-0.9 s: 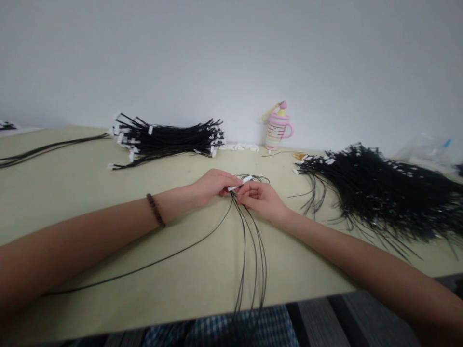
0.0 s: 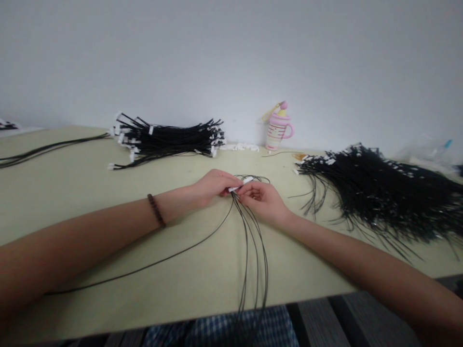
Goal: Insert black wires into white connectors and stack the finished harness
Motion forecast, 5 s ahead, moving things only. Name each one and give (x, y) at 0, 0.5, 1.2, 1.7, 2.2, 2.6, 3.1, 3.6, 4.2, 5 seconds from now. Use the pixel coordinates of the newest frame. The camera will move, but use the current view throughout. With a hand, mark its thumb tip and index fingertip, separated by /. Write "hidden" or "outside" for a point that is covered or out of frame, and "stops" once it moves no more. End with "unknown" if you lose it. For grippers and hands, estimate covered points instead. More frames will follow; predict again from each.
right hand: (240, 199)/(238, 196) (240, 199)/(239, 194) (236, 202)/(240, 208) (239, 203)/(238, 204) (243, 203)/(242, 199) (317, 140)/(313, 133) (279, 164)/(276, 162) (254, 196)/(254, 202) (254, 194)/(255, 201) (250, 192)/(250, 198)

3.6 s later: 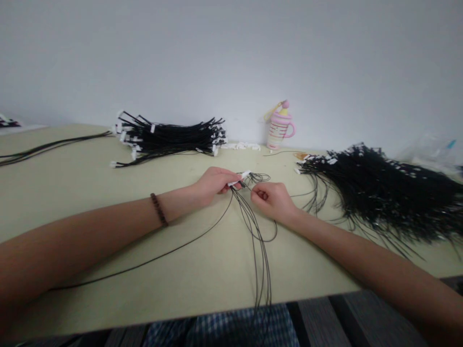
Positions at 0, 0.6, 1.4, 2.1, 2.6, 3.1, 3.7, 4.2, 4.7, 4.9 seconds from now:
black wire harness with white connectors: (237, 189) (237, 189) (237, 189) (240, 193) (239, 190) (244, 190) (254, 210) (243, 199) (242, 196) (241, 195)
left hand: (243, 178)/(243, 183) (243, 178)/(243, 184) (244, 179)/(244, 185) (247, 185)/(246, 192) (246, 180)/(247, 185) (245, 183)/(245, 187) (258, 209)/(255, 213) (251, 192)/(249, 198) (250, 189)/(248, 196) (249, 188)/(247, 194)
right hand: (256, 195)/(256, 201) (256, 193)/(256, 200) (251, 191)/(252, 197) (253, 193)/(254, 199) (250, 189)/(248, 195) (262, 193)/(258, 191) (274, 171)/(264, 168) (249, 200)/(253, 208) (250, 208)/(250, 212) (263, 197)/(257, 194)

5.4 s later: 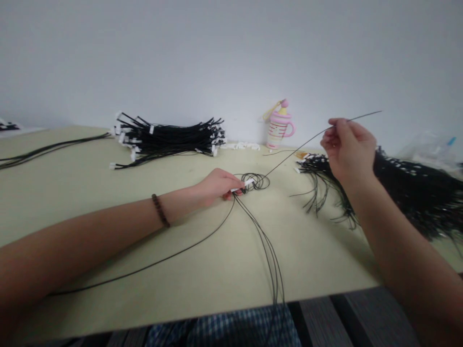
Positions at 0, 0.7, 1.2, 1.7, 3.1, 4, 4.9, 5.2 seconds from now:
black wire harness with white connectors: (239, 192) (239, 190) (239, 190) (240, 191) (241, 194) (243, 196) (246, 186) (256, 204)
left hand: (248, 185)/(246, 189) (245, 181)/(244, 186) (246, 182)/(245, 186) (247, 181)/(245, 187) (247, 183)/(247, 188) (249, 186)/(249, 192) (250, 177)/(250, 183) (260, 201)/(259, 206)
right hand: (338, 121)/(324, 124) (258, 195)/(259, 200) (256, 195)/(257, 200) (256, 196)/(257, 201) (256, 196)/(257, 200) (253, 195)/(252, 200) (258, 188)/(257, 188) (274, 174)/(268, 169)

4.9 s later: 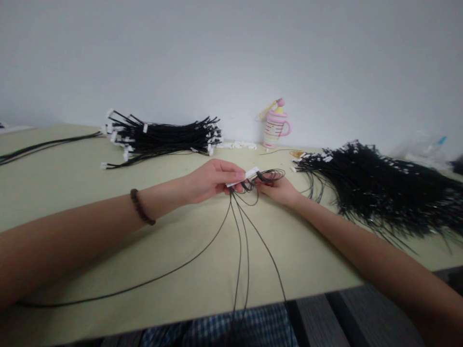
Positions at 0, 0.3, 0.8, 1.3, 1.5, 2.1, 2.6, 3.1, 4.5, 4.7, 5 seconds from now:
black wire harness with white connectors: (242, 186) (251, 204) (241, 197) (235, 192) (235, 191) (235, 191) (234, 190) (235, 191) (238, 187) (238, 190) (237, 191)
left hand: (245, 177)/(245, 182) (255, 201)/(254, 206) (244, 195)/(242, 200) (243, 184)/(242, 188) (243, 184)/(242, 189) (242, 183)/(242, 188) (242, 183)/(243, 187) (243, 183)/(244, 188) (242, 180)/(242, 185) (242, 182)/(242, 189) (243, 184)/(242, 191)
right hand: (254, 187)/(253, 187) (270, 173)/(264, 169) (261, 177)/(264, 183) (237, 201)/(235, 205) (239, 198)/(240, 206) (235, 200)/(235, 207) (236, 205)/(234, 207) (227, 200)/(236, 208) (252, 197)/(250, 198) (280, 198)/(264, 190) (345, 143)/(332, 151)

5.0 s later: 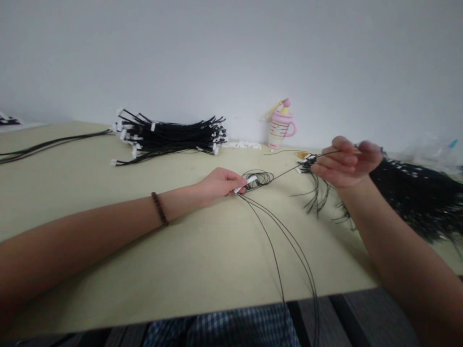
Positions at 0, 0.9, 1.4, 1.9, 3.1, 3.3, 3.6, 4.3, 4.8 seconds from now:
left hand: (249, 183)/(248, 190) (244, 173)/(244, 179) (244, 172)/(243, 179) (244, 172)/(243, 179) (244, 172)/(243, 178) (244, 172)/(243, 178) (245, 173)/(245, 179) stops
right hand: (355, 143)/(341, 151) (263, 193)/(268, 201) (262, 194)/(267, 203) (261, 193)/(264, 202) (260, 193)/(265, 202) (260, 193)/(265, 201) (258, 194)/(261, 201) (254, 189)/(253, 192) (255, 189)/(254, 194)

